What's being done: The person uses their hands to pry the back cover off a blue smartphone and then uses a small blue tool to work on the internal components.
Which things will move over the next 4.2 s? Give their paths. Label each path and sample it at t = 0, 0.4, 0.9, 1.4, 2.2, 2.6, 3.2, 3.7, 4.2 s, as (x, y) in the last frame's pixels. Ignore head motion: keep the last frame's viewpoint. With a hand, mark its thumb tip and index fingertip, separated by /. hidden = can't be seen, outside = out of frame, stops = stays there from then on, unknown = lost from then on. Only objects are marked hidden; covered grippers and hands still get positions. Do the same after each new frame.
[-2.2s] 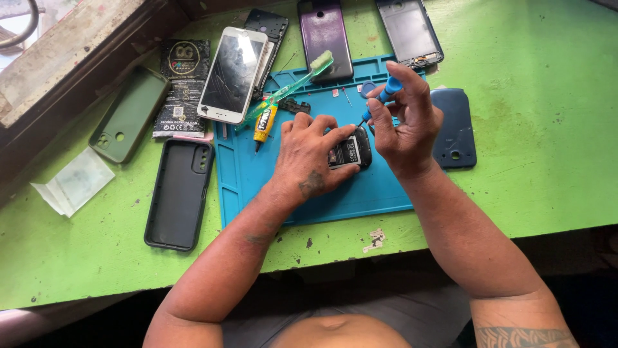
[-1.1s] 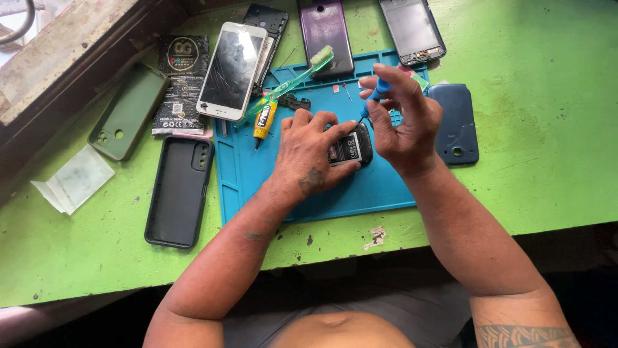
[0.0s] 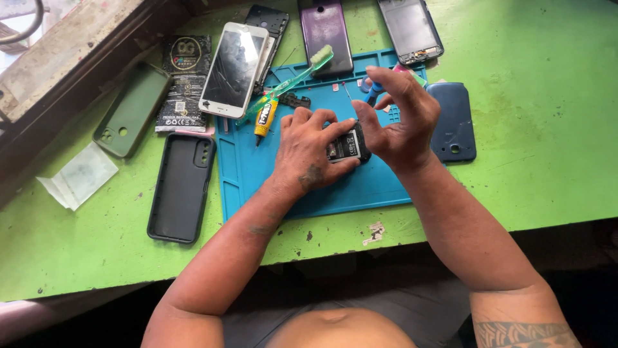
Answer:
small blue screwdriver: (373, 95) (371, 89) (375, 86) (370, 90) (374, 82) stops
right hand: (355, 99)/(371, 67) (368, 90)/(372, 61) (377, 86)/(379, 52) (356, 93)/(359, 71) (369, 86)/(392, 34) (372, 84)/(394, 39) (369, 91)/(391, 40) (361, 94)/(373, 55) (369, 92)/(394, 41)

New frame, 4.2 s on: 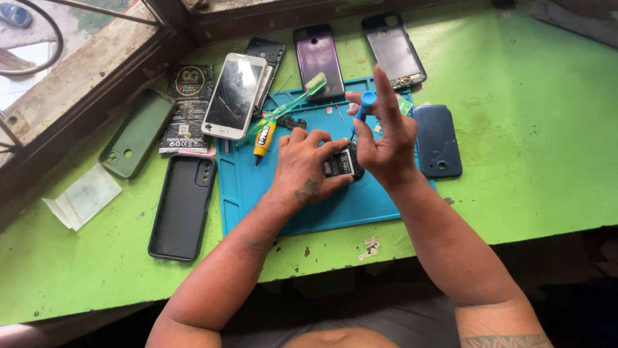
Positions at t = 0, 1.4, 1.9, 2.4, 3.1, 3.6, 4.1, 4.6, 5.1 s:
small blue screwdriver: (363, 109) (365, 107) (373, 106) (372, 107) (372, 108) (372, 109) (374, 107) (416, 89) (419, 88)
opened smartphone with exposed battery: (340, 163) (340, 163) (341, 163) (340, 162) (341, 163) (340, 163) (340, 163) (338, 162) (312, 166)
left hand: (352, 179)/(345, 142) (353, 179)/(345, 142) (352, 179)/(344, 143) (348, 181)/(345, 141) (349, 181)/(346, 141) (349, 182)/(346, 142) (349, 181)/(346, 141) (350, 179)/(345, 141) (384, 147)/(380, 129)
right hand: (359, 115)/(379, 73) (363, 115)/(374, 71) (372, 109)/(384, 67) (374, 113)/(385, 71) (373, 112)/(384, 71) (374, 112)/(385, 70) (375, 112)/(387, 70) (418, 91)/(444, 40) (420, 93)/(445, 40)

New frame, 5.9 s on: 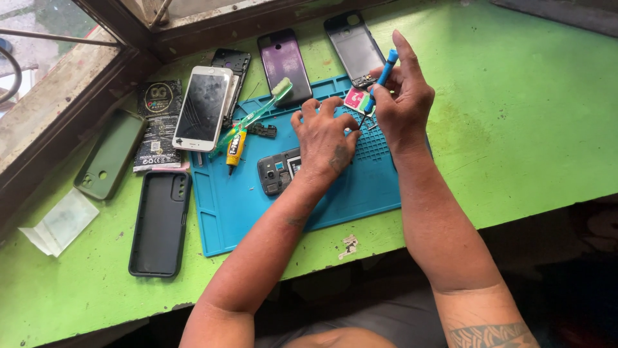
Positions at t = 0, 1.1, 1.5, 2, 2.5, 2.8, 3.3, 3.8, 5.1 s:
small blue screwdriver: (380, 82) (388, 78) (369, 87) (351, 103) (345, 109) (346, 109) (337, 112) (332, 115) (317, 120)
opened smartphone with exposed battery: (290, 169) (290, 169) (290, 169) (313, 165) (314, 166) (307, 163) stops
left hand: (358, 134)/(354, 133) (350, 130)/(350, 127) (321, 148)/(320, 137) (327, 173)/(320, 148) (329, 181)/(318, 149) (322, 174)/(311, 146) (323, 175)/(316, 148) stops
right hand: (381, 87)/(397, 33) (388, 82)/(412, 29) (368, 94)/(380, 47) (351, 106)/(355, 68) (343, 111)/(348, 73) (345, 111)/(350, 73) (336, 114)/(340, 79) (331, 115)/(332, 83) (308, 128)/(303, 100)

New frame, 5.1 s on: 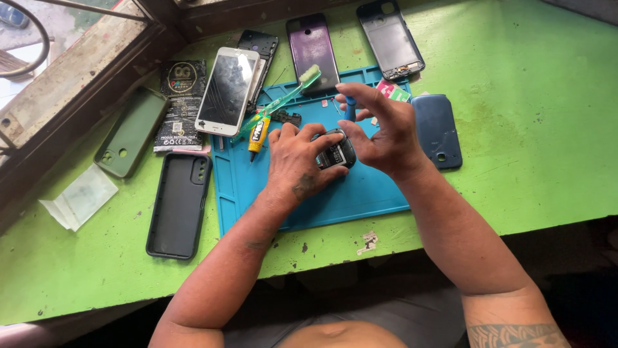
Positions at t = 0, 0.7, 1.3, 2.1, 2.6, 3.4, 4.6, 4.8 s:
right hand: (340, 118)/(340, 87) (342, 113)/(342, 91) (345, 113)/(346, 89) (358, 109)/(350, 77) (347, 111)/(345, 80) (344, 111)/(347, 76) (356, 110)/(354, 80) (346, 113)/(343, 90)

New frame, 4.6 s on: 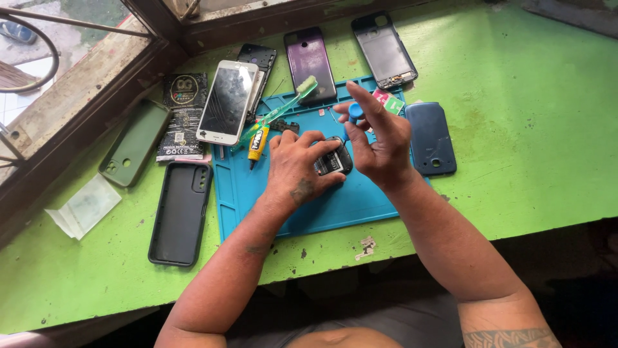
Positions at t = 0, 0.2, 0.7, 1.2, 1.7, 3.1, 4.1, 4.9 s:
right hand: (350, 119)/(347, 90) (341, 122)/(337, 100) (348, 118)/(342, 91) (343, 121)/(342, 91) (345, 119)/(344, 92) (363, 112)/(364, 78) stops

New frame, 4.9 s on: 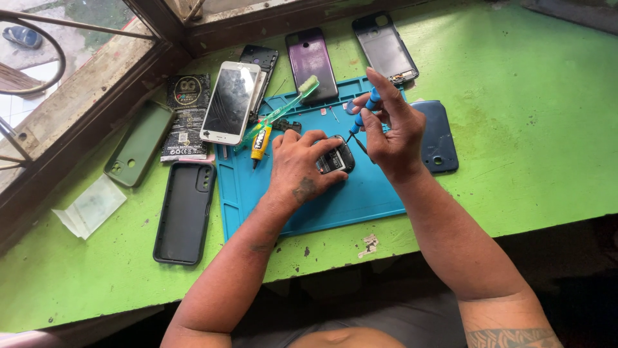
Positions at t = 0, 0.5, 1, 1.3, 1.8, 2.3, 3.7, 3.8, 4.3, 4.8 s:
small blue screwdriver: (364, 112) (364, 112) (368, 110) (364, 113) (365, 112) (365, 112) (418, 86) (423, 81) (421, 85) (418, 83)
opened smartphone with exposed battery: (332, 159) (331, 159) (332, 159) (332, 160) (332, 160) (332, 160) (331, 158) (330, 157) (304, 168) (304, 168)
left hand: (346, 176)/(337, 142) (347, 176)/(337, 143) (346, 175)/(337, 142) (346, 175)/(337, 142) (346, 176)/(337, 142) (346, 176)/(337, 143) (345, 172)/(339, 139) (349, 166)/(341, 135) (387, 135)/(377, 122) (383, 135)/(377, 132)
right hand: (367, 108)/(369, 74) (367, 108)/(369, 73) (371, 107)/(375, 71) (367, 108)/(370, 73) (367, 107)/(370, 72) (368, 108)/(370, 73) (424, 76)/(446, 35) (430, 72)/(452, 32) (429, 74)/(449, 34) (425, 74)/(445, 35)

